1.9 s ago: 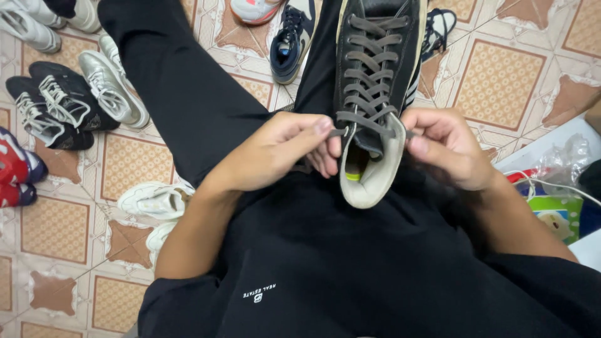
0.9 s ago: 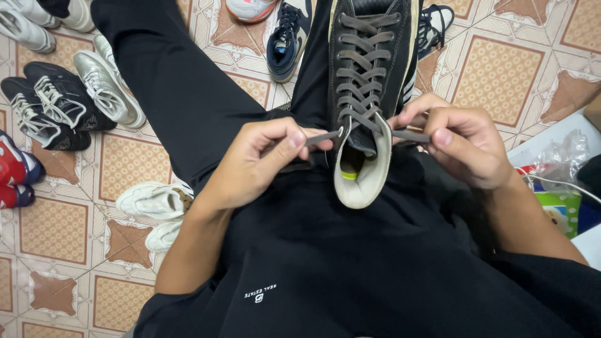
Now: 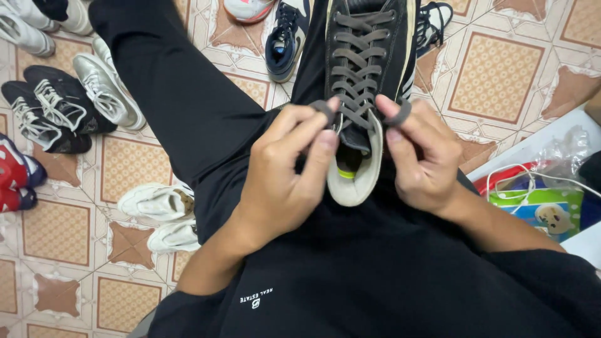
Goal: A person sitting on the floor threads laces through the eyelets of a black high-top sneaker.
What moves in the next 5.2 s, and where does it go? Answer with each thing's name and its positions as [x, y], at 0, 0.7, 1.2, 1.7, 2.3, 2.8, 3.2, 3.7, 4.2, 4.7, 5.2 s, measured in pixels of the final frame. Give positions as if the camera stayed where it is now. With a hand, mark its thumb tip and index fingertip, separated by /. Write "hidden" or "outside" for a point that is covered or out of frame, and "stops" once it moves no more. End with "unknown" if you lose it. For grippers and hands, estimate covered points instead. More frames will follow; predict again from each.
black high-top sneaker: [364, 92] [370, 77] [373, 80] [365, 78] [367, 79] [363, 74] [374, 77] [368, 76] [368, 76] [362, 74] [363, 76]
dark grey shoelace: [358, 86] [364, 80] [365, 80] [359, 81] [360, 86] [357, 86] [370, 86] [360, 82] stops
left hand: [329, 136]/[339, 103] [381, 126]/[383, 118] [347, 99]/[370, 85] [354, 114]/[364, 88] [343, 119]/[351, 113] [322, 132]/[325, 120] [303, 114]/[297, 125] [329, 114]/[335, 98] [307, 105]/[321, 116] [294, 94]/[316, 99] [329, 99]/[337, 97]
right hand: [391, 129]/[377, 100] [385, 120]/[390, 106] [403, 142]/[393, 153] [364, 121]/[370, 104] [359, 138]/[380, 125] [429, 96]/[440, 89] [426, 119]/[429, 114] [387, 109]/[385, 103] [408, 89]/[398, 99] [413, 77]/[394, 83] [375, 86]/[387, 68]

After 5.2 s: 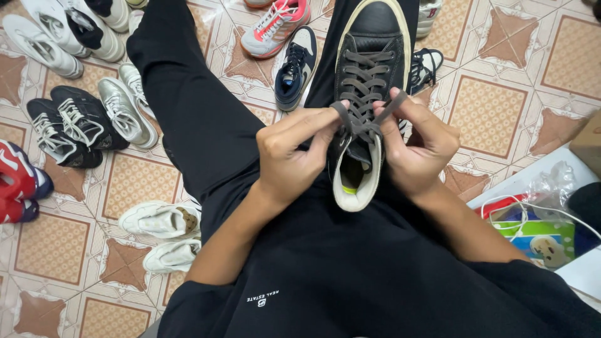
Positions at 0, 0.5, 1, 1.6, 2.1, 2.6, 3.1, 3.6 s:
black high-top sneaker: [368, 98] [371, 97] [372, 98] [371, 99] [374, 103] [374, 107] [370, 113] [373, 116]
dark grey shoelace: [363, 100] [367, 98] [367, 99] [369, 99] [372, 98] [373, 102] [370, 89] [372, 97]
left hand: [338, 115]/[345, 114] [353, 129]/[359, 106] [365, 140]/[367, 136] [361, 117]/[360, 96] [370, 123]/[371, 112] [377, 146]/[379, 120] [366, 126]/[374, 123] [358, 135]/[362, 125]
right hand: [377, 107]/[388, 92] [378, 121]/[384, 92] [385, 113]/[395, 92] [381, 120]/[395, 111] [375, 126]/[375, 126] [378, 130]/[405, 96] [374, 141]/[378, 133] [364, 141]/[369, 136]

